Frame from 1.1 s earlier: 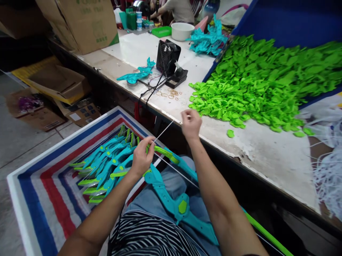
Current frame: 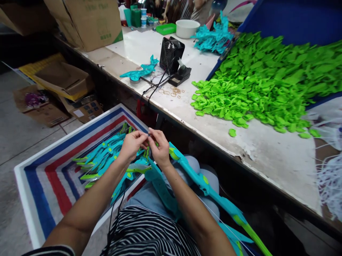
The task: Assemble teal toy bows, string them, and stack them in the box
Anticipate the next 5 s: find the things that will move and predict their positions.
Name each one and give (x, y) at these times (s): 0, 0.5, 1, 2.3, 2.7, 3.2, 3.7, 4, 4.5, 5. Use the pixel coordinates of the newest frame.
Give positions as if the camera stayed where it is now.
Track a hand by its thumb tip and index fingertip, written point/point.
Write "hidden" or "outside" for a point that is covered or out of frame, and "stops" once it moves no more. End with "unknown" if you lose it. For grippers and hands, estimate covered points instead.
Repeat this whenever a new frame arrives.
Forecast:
teal toy bow with green tips: (174, 206) (174, 206) (174, 206) (176, 212) (176, 213) (184, 225) (184, 228) (183, 229) (182, 229) (170, 235)
white bow string: (148, 136) (152, 138) (153, 145) (145, 157) stops
white bow string: hidden hidden hidden (148, 206) (155, 211) (149, 217) (147, 220) (149, 219) (151, 217) (156, 218)
left hand: (150, 135)/(147, 138) (153, 139)/(152, 140) (152, 145)/(153, 147) (138, 188)/(138, 190) (147, 202)/(146, 201) (128, 171)/(129, 170) (128, 172)/(127, 176) (126, 163)/(124, 166) (128, 160)/(126, 162) (131, 159)/(131, 156)
right hand: (150, 136)/(145, 132) (153, 138)/(150, 139) (155, 142)/(151, 144) (139, 170)/(137, 158) (139, 169)/(137, 158) (142, 181)/(137, 166) (143, 180)/(139, 166) (143, 180)/(139, 165) (142, 181)/(138, 166) (136, 158)/(134, 155)

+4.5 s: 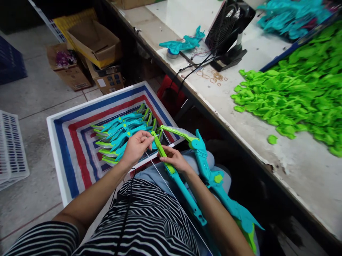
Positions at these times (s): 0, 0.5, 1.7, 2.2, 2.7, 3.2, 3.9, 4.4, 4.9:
teal toy bow with green tips: (196, 211) (197, 212) (201, 207) (212, 213) (219, 220) (218, 221) (214, 222) (206, 219) (206, 221)
white bow string: (171, 192) (176, 194) (184, 180) (203, 209) (207, 207) (207, 209) (197, 207) (182, 207) (182, 209)
left hand: (157, 136)/(152, 137) (161, 135)/(157, 133) (162, 135)/(164, 136) (171, 121)/(168, 122) (177, 127)/(170, 129) (176, 122)/(169, 125) (176, 133)/(167, 132) (165, 143)/(161, 144) (164, 142)/(163, 142)
right hand: (160, 159)/(156, 146) (163, 136)/(160, 133) (192, 117)/(191, 122) (167, 136)/(164, 137) (174, 124)/(169, 125) (172, 126)/(169, 117) (171, 130)/(169, 131) (165, 140)/(165, 141) (164, 142)/(160, 138)

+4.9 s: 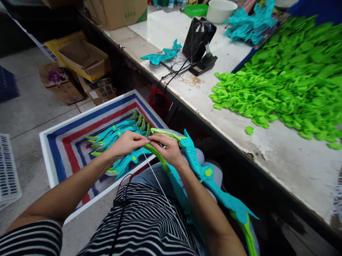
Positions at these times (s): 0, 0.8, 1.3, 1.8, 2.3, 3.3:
teal toy bow with green tips: (208, 172) (208, 172) (208, 172) (206, 173) (201, 184) (116, 149)
teal toy bow with green tips: (187, 206) (186, 207) (190, 204) (192, 206) (193, 196) (108, 156)
white bow string: hidden hidden hidden (189, 192) (205, 164) (122, 129)
white bow string: (167, 199) (166, 200) (167, 200) (169, 223) (141, 179) (113, 134)
left hand: (150, 142)/(151, 143) (150, 142)/(150, 147) (151, 141)/(150, 146) (155, 188)/(162, 189) (181, 181)/(191, 171) (100, 156)/(104, 145)
right hand: (150, 142)/(147, 139) (153, 144)/(152, 147) (158, 141)/(157, 146) (198, 181)/(205, 170) (206, 188)/(203, 183) (226, 151)/(225, 143)

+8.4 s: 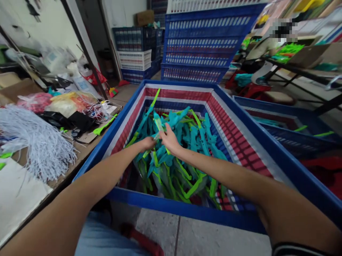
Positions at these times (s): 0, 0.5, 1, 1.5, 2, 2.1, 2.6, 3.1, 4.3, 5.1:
teal toy bow with green tips: hidden (153, 115) (140, 106) hidden hidden hidden outside outside outside outside
teal toy bow with green tips: hidden (166, 116) (158, 112) (176, 65) hidden outside outside outside outside outside
teal toy bow with green tips: hidden (163, 137) (161, 137) (168, 100) hidden outside outside outside stops
left hand: (160, 142)/(160, 143) (157, 129)/(155, 127) (144, 118)/(142, 116) (120, 142)/(117, 141) unknown
right hand: (159, 132)/(159, 125) (154, 155)/(156, 149) (167, 142)/(167, 140) (157, 178)/(161, 142) unknown

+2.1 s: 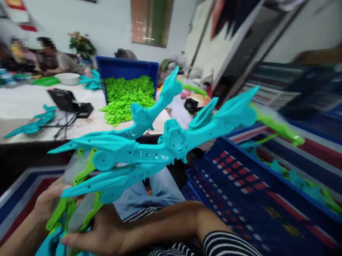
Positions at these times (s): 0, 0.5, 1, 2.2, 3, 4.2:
teal toy bow with green tips: (141, 116) (118, 162) (123, 161) (138, 156) stops
teal toy bow with green tips: (174, 139) (122, 184) (124, 182) (143, 184) stops
teal toy bow with green tips: (160, 158) (143, 185) (146, 192) stops
small green plastic cap: hidden (138, 124) (138, 124) (138, 124) (145, 129) (141, 155)
left hand: (70, 184)/(81, 187) (75, 210)/(84, 202) (90, 171)/(83, 165) (148, 186)/(143, 173) (139, 165)/(136, 154) (145, 150)/(142, 153)
right hand: (50, 251)/(67, 213) outside (132, 161)/(138, 157) (144, 140)/(143, 140) (144, 130)/(144, 130) (140, 161)/(140, 152)

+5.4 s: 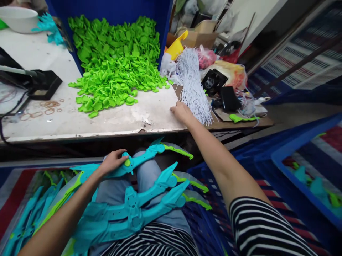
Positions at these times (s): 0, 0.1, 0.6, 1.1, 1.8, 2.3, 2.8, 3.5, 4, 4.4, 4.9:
teal toy bow with green tips: (127, 164) (127, 162) (126, 164) (124, 163) (126, 163) (128, 162) (126, 161) (146, 155) (138, 163) (139, 163) (133, 167)
white bow string: hidden hidden (195, 145) (193, 142) (191, 141) (191, 144) (133, 162) (122, 186) (115, 179) (115, 179) (105, 183)
left hand: (129, 155)/(128, 151) (128, 152)/(127, 148) (176, 166)/(174, 172) (187, 163)/(189, 163) (191, 163)/(193, 166) (185, 165)/(185, 166) unknown
right hand: (172, 107)/(171, 111) (173, 109)/(171, 111) (197, 162)/(197, 160) (196, 159)/(195, 159) (194, 160)/(193, 161) (192, 163)/(196, 154) (192, 163)/(198, 150) (109, 171)/(100, 167) (112, 168)/(107, 164) (113, 168)/(107, 164) (93, 164)/(88, 159)

